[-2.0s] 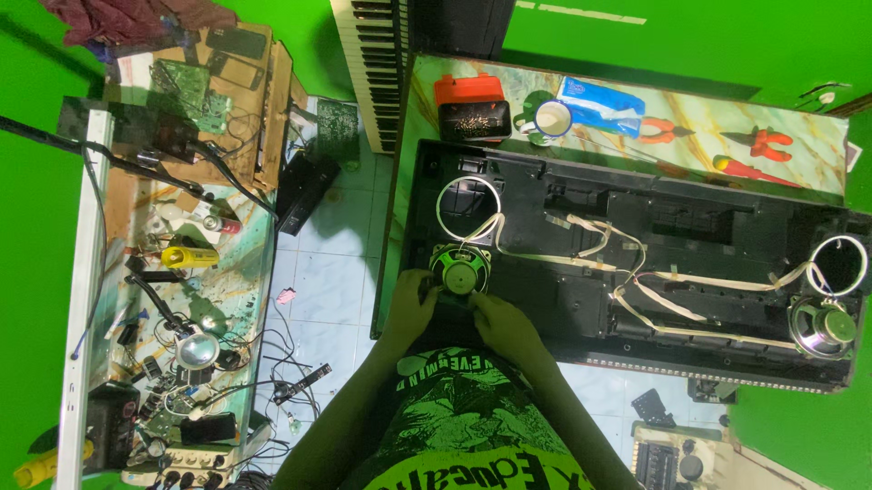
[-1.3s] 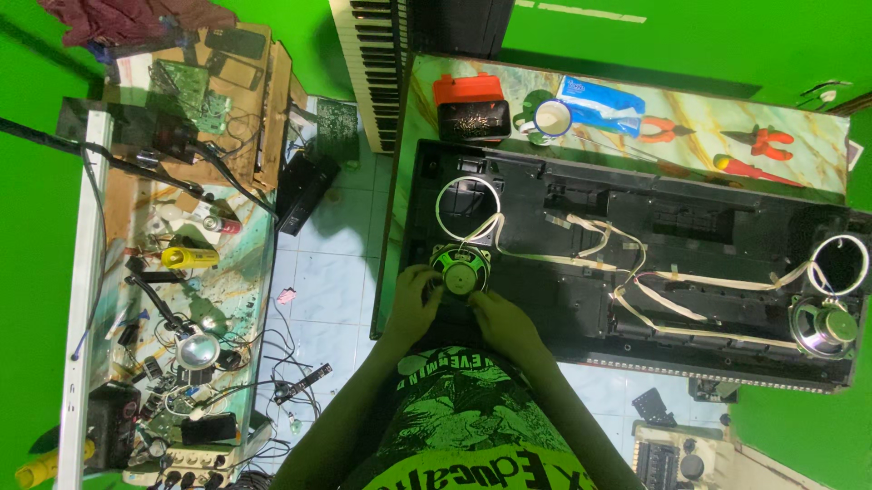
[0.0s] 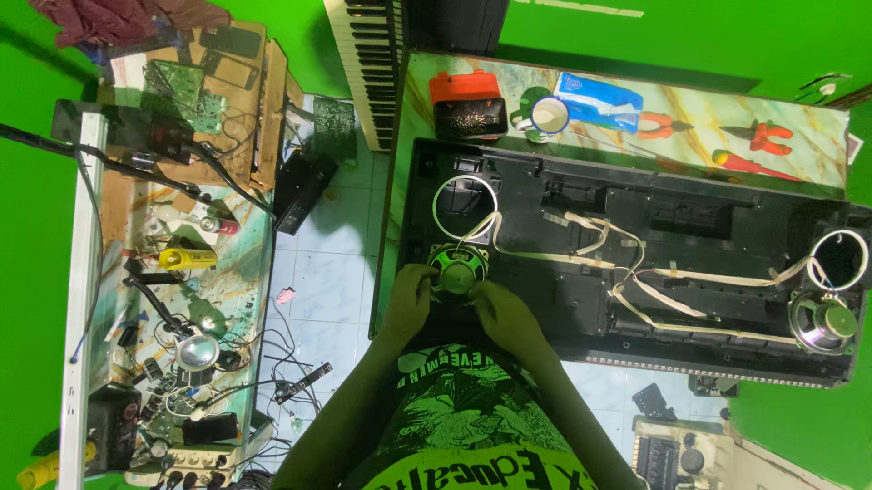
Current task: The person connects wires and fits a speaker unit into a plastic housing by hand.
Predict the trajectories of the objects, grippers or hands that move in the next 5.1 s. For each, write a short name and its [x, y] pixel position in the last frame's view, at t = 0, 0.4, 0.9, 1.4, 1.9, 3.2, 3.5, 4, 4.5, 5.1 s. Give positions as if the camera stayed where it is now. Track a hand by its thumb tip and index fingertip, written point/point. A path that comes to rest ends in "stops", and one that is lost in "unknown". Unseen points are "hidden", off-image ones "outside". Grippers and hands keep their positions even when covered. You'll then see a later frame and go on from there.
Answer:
left hand: [427, 281]/[433, 271] [438, 286]/[438, 271] [450, 285]/[448, 264] [453, 285]/[450, 265] [456, 286]/[453, 267] [451, 285]/[452, 266] [451, 286]/[451, 265] [453, 288]/[454, 268] [454, 288]/[454, 268] [464, 301]/[457, 267]
right hand: [479, 302]/[476, 292] [486, 291]/[486, 280] [487, 291]/[488, 281] [483, 293]/[483, 285] [488, 293]/[489, 283] [494, 293]/[495, 283] [489, 299]/[490, 287] [487, 294]/[490, 286] [490, 293]/[495, 288] [496, 300]/[502, 292]

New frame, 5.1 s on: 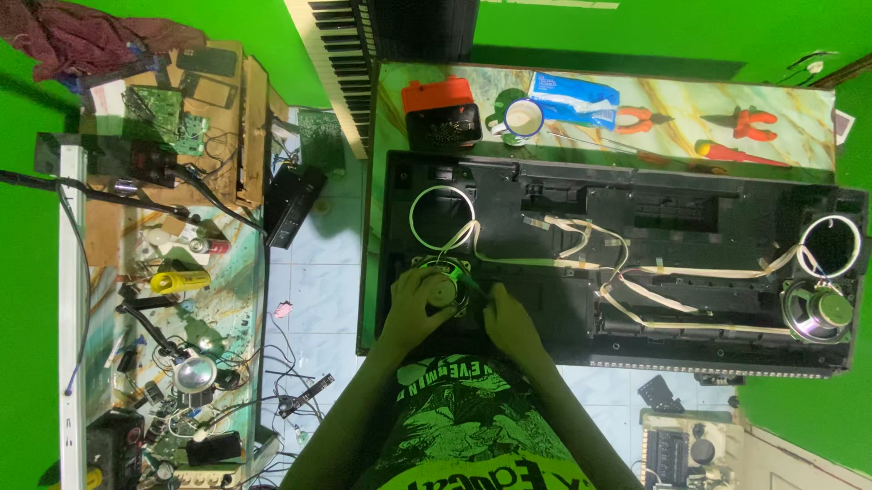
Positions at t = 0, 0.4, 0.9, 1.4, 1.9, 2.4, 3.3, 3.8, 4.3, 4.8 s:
small green-handled tool: [471, 284] [474, 284] [479, 296] [476, 304] [476, 310] [474, 308] [476, 311] [465, 311] stops
left hand: [453, 311]/[443, 278] [448, 310]/[440, 275] [447, 311]/[440, 277] [446, 314]/[440, 277] [445, 314]/[440, 276] [446, 313]/[441, 276] [438, 313]/[439, 273] [433, 313]/[428, 298] [432, 312]/[428, 301] [433, 318]/[430, 306]

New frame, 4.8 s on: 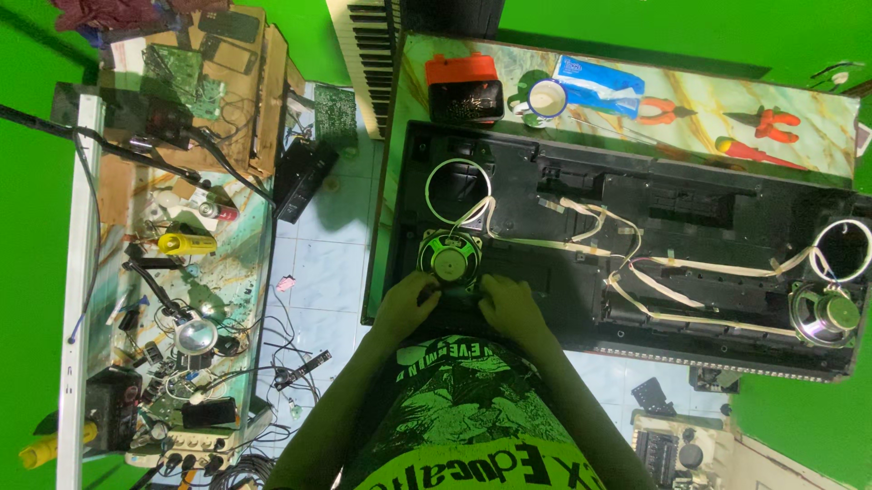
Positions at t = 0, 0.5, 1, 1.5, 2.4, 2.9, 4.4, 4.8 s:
small green-handled tool: [469, 293] [467, 292] [469, 290] [472, 291] [480, 285] [477, 287] [473, 289] [483, 279]
right hand: [482, 301]/[485, 290] [483, 303]/[487, 294] [485, 297]/[489, 288] [485, 300]/[489, 290] [495, 292]/[501, 284] [490, 298]/[495, 289] [486, 299]/[490, 290] [497, 287]/[501, 276]

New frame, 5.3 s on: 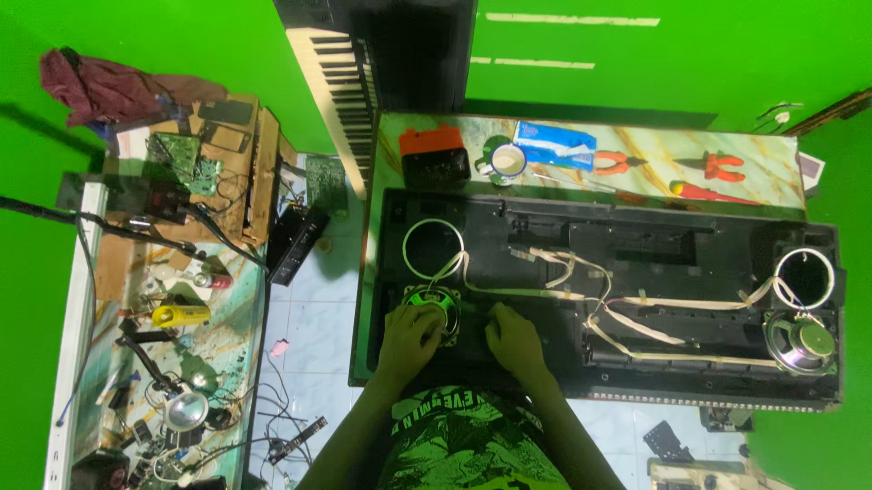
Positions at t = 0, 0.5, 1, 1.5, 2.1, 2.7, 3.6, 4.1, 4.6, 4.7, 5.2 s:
round metal speaker: [431, 314] [432, 318] [431, 323] [434, 319] [436, 319] [440, 326] stops
small green-handled tool: [476, 314] [470, 320] [469, 320] [469, 320] [463, 317] [466, 324] [471, 322] [471, 335] [463, 335] [465, 334] [466, 325]
right hand: [489, 324]/[492, 317] [484, 328]/[489, 319] [483, 333]/[485, 322] [485, 331]/[486, 318] [480, 331]/[478, 321] [482, 337]/[480, 329] [486, 335]/[487, 327] [488, 352]/[494, 340] [473, 352]/[478, 343] [476, 348]/[481, 340] [477, 338]/[478, 330]

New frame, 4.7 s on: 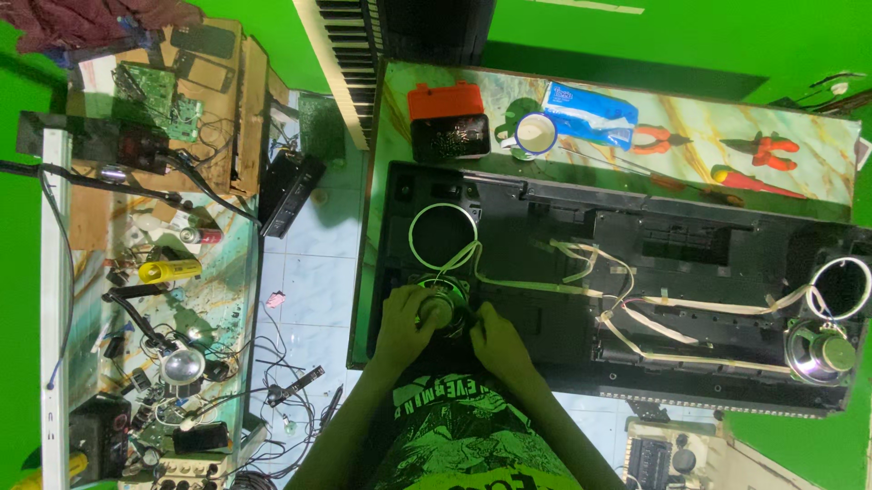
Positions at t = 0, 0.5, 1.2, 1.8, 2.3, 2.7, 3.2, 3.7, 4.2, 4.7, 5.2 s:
round metal speaker: [439, 308] [440, 303] [446, 306] [446, 307] [448, 308] [448, 308] [449, 309] [449, 307] [449, 305] [452, 303] [457, 309]
right hand: [475, 325]/[480, 317] [476, 317]/[477, 308] [482, 314]/[486, 299] [488, 316]/[490, 308] [493, 319]/[496, 304] [481, 313]/[477, 300] [482, 304]/[479, 294] [492, 315]/[493, 303] [486, 315]/[487, 306] [469, 307]/[466, 293] [479, 307]/[475, 294]

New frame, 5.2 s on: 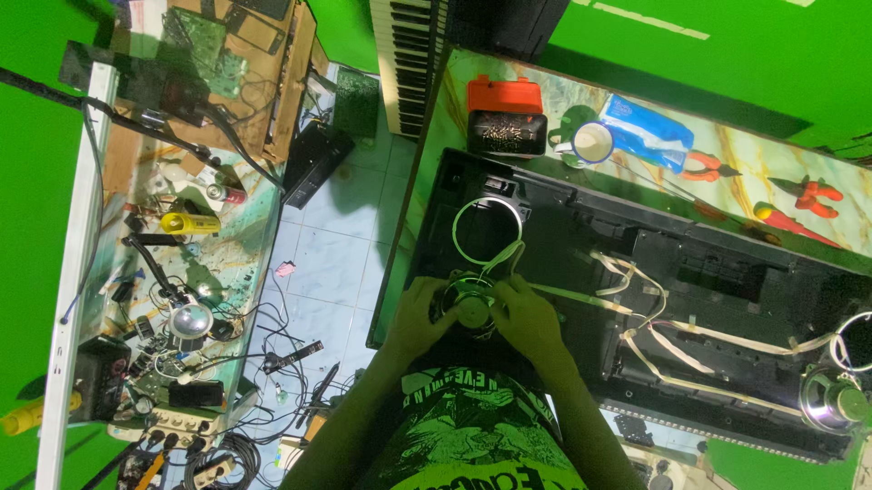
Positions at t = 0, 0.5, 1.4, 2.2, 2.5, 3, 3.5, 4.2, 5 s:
right hand: [493, 306]/[491, 293] [484, 312]/[482, 295] [487, 314]/[481, 296] [502, 322]/[506, 307] [502, 320]/[509, 307] [500, 337]/[511, 328] [495, 340]/[503, 330] [497, 329]/[507, 319] [483, 334]/[481, 323]

